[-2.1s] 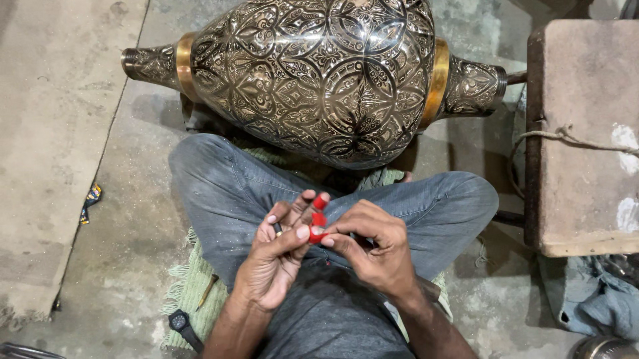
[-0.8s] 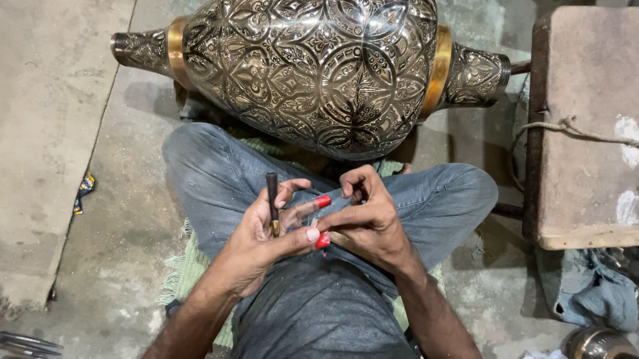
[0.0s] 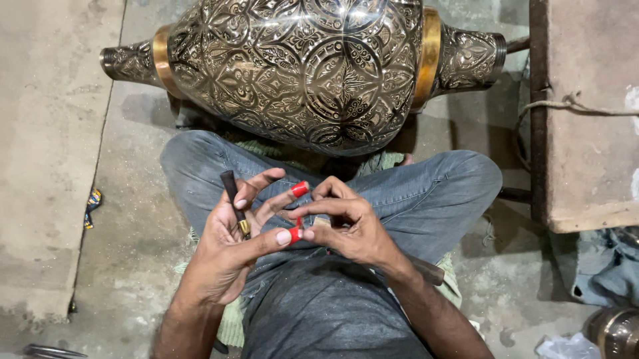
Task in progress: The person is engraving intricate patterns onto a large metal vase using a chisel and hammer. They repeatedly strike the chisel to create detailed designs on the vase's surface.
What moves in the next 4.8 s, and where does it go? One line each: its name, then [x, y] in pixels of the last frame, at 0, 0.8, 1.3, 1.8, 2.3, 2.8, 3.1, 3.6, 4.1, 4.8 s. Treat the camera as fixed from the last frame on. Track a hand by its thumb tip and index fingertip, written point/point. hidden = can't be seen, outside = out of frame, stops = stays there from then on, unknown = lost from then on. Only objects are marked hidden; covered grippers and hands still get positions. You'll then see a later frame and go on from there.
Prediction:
dark metal chisel with brass band: [236, 204] [206, 233] [204, 244] [238, 278] [250, 261] [231, 225] [218, 224] [232, 216] [216, 219] [229, 241]
left hand: [283, 238]/[247, 204] [278, 231]/[224, 221] [275, 230]/[224, 229] [284, 236]/[247, 246] [283, 229]/[259, 232] [279, 235]/[243, 181] [278, 237]/[240, 208] [258, 240]/[244, 209] [261, 237]/[236, 205] [271, 245]/[253, 235]
right hand: [306, 238]/[298, 215] [304, 238]/[306, 229] [302, 239]/[303, 228] [301, 245]/[300, 232] [319, 215]/[299, 218] [300, 240]/[289, 222] [301, 238]/[296, 212] [291, 237]/[284, 223] [281, 249]/[272, 219] [296, 233]/[286, 216]

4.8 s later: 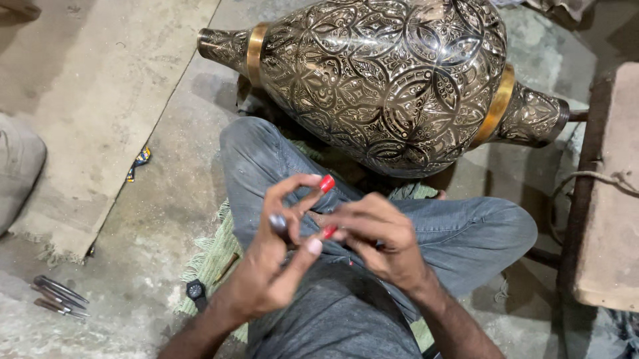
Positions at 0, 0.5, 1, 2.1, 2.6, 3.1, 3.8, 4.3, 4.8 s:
dark metal chisel with brass band: [281, 225] [301, 294] [317, 297] hidden hidden hidden hidden [236, 114] [377, 68]
wooden striking stick: hidden hidden hidden hidden hidden hidden [371, 275] [409, 254] [481, 210]
left hand: [316, 240]/[305, 225] [339, 279]/[318, 275] [352, 297]/[327, 280] [336, 311]/[325, 292] [337, 266]/[353, 245] [308, 236]/[315, 229] [249, 123]/[237, 102] [242, 115]/[239, 99] [385, 93]/[383, 61]
right hand: [335, 236]/[333, 217] [340, 232]/[344, 222] [336, 227]/[347, 215] [336, 259]/[333, 245] [329, 214]/[329, 216] [346, 213]/[341, 230] [386, 306]/[390, 276] [422, 278]/[407, 259] [463, 246]/[469, 230]

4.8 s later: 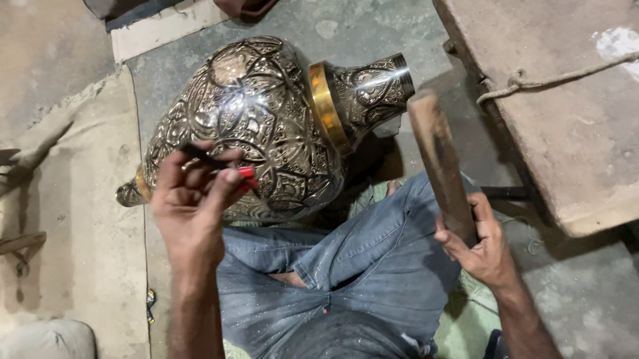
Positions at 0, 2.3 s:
left hand: [227, 170]/[208, 147] [193, 176]/[183, 183]

